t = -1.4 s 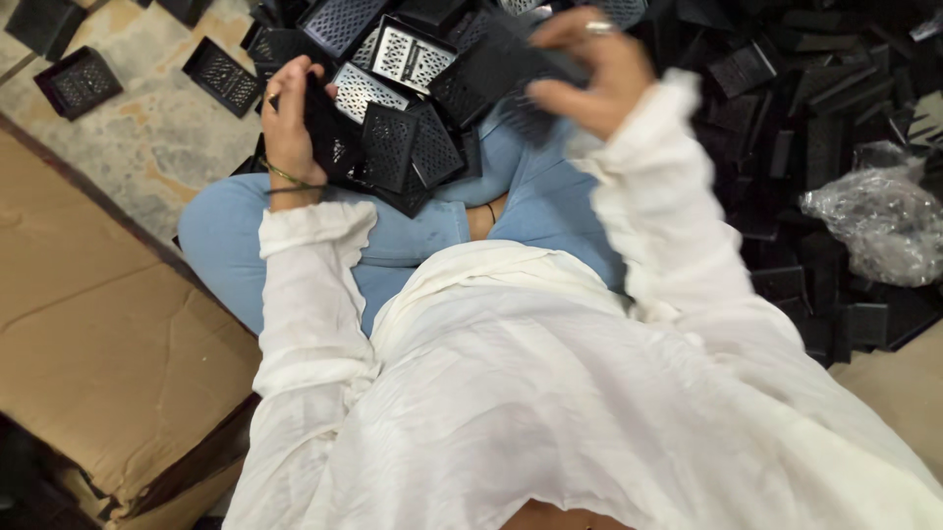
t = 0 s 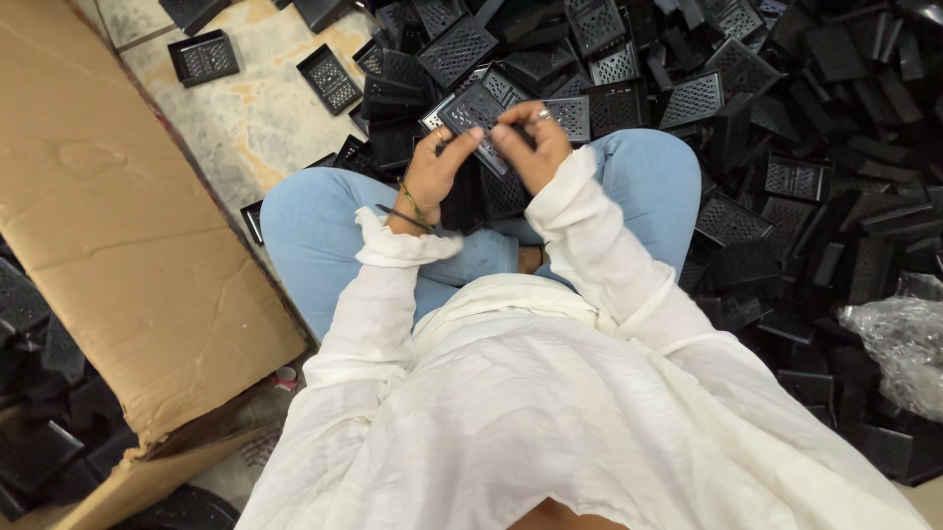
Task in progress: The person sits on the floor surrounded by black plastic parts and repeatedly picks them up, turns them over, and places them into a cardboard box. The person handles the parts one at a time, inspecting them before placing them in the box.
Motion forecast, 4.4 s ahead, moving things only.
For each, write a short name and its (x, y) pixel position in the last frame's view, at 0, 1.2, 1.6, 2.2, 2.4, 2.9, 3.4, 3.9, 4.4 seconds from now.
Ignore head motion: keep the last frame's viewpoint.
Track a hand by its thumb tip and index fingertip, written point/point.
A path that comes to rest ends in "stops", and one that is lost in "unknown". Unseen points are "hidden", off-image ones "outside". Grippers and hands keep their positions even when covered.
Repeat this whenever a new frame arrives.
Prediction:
black perforated plastic tray: (460, 130) (443, 162) (237, 202) hidden hidden hidden hidden hidden hidden
black perforated plastic cover: (479, 112) (454, 163) (244, 202) hidden hidden hidden hidden hidden hidden
black perforated plastic tray: hidden hidden (500, 181) (475, 176) (442, 171) (419, 153) (458, 165) (447, 182) (447, 186)
black plastic cover: hidden hidden hidden hidden (499, 183) (506, 161) (474, 166) (457, 181) (455, 187)
left hand: (469, 135)/(479, 132) (447, 139)/(442, 98) (228, 194)/(230, 176) (445, 170)/(465, 122) (416, 139)/(423, 101) (371, 133)/(430, 119) (430, 158)/(442, 121) (412, 152)/(427, 139) (433, 150)/(429, 139)
right hand: (496, 131)/(503, 117) (484, 175)/(480, 144) (524, 164)/(530, 109) (514, 171)/(489, 173) (492, 172)/(505, 158) (500, 193)/(512, 149) (468, 195)/(475, 147) (460, 213)/(459, 169) (455, 210)/(454, 171)

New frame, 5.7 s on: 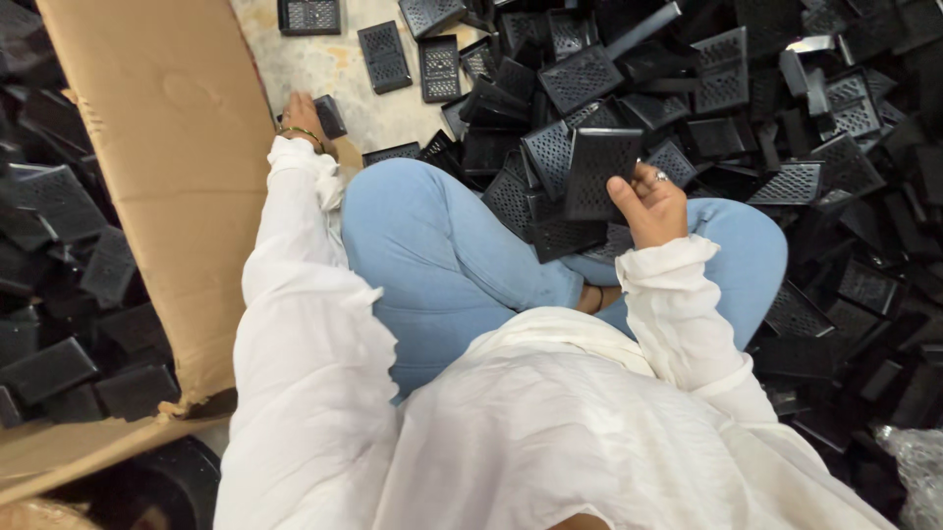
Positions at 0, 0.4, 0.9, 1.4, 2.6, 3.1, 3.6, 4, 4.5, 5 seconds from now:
black perforated plastic cover: (603, 174) (597, 168) (692, 145) (593, 165) hidden hidden hidden hidden hidden hidden
black perforated plastic case: (321, 118) (380, 77) (74, 195) stops
black perforated plastic tray: (383, 56) (383, 56) (385, 56) (390, 30) hidden hidden hidden hidden hidden hidden
black perforated plastic tray: hidden hidden hidden hidden hidden (102, 248) (70, 200) (552, 161) (483, 165) (515, 192)
black perforated plastic cover: (581, 78) (581, 78) (581, 78) (581, 78) (581, 78) (581, 78) (581, 78) (581, 78) (572, 38) (609, 178)
left hand: (342, 141)/(305, 69) (410, 96)/(374, 60) (413, 39)/(362, 27) outside unknown
right hand: (614, 182)/(614, 164) (614, 178)/(616, 160) (703, 157)/(708, 139) (611, 172)/(612, 156) (572, 208)/(590, 156) (597, 213)/(601, 177) (612, 133)/(625, 115) (583, 177)/(590, 163) (570, 122)/(545, 76) (599, 158)/(598, 141)

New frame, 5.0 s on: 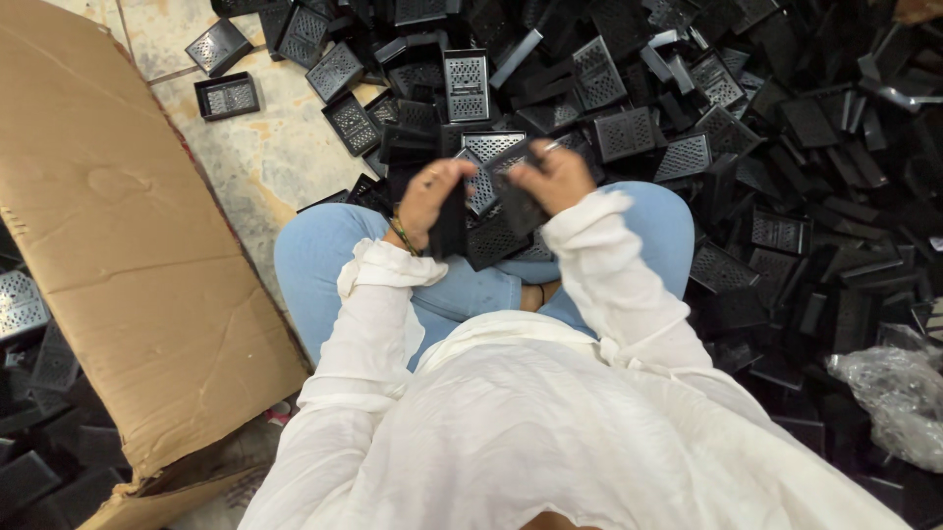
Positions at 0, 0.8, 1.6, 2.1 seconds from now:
black perforated plastic tray: (446, 218) (446, 204) (447, 197) (62, 262)
black perforated plastic cover: (519, 185) (456, 205) (455, 199) (70, 262)
left hand: (455, 172)/(470, 171) (396, 154)/(440, 148) (428, 164)/(440, 146) (104, 259)/(29, 262)
right hand: (511, 171)/(508, 157) (449, 229)/(453, 191) (480, 206)/(471, 200) (504, 160)/(509, 131)

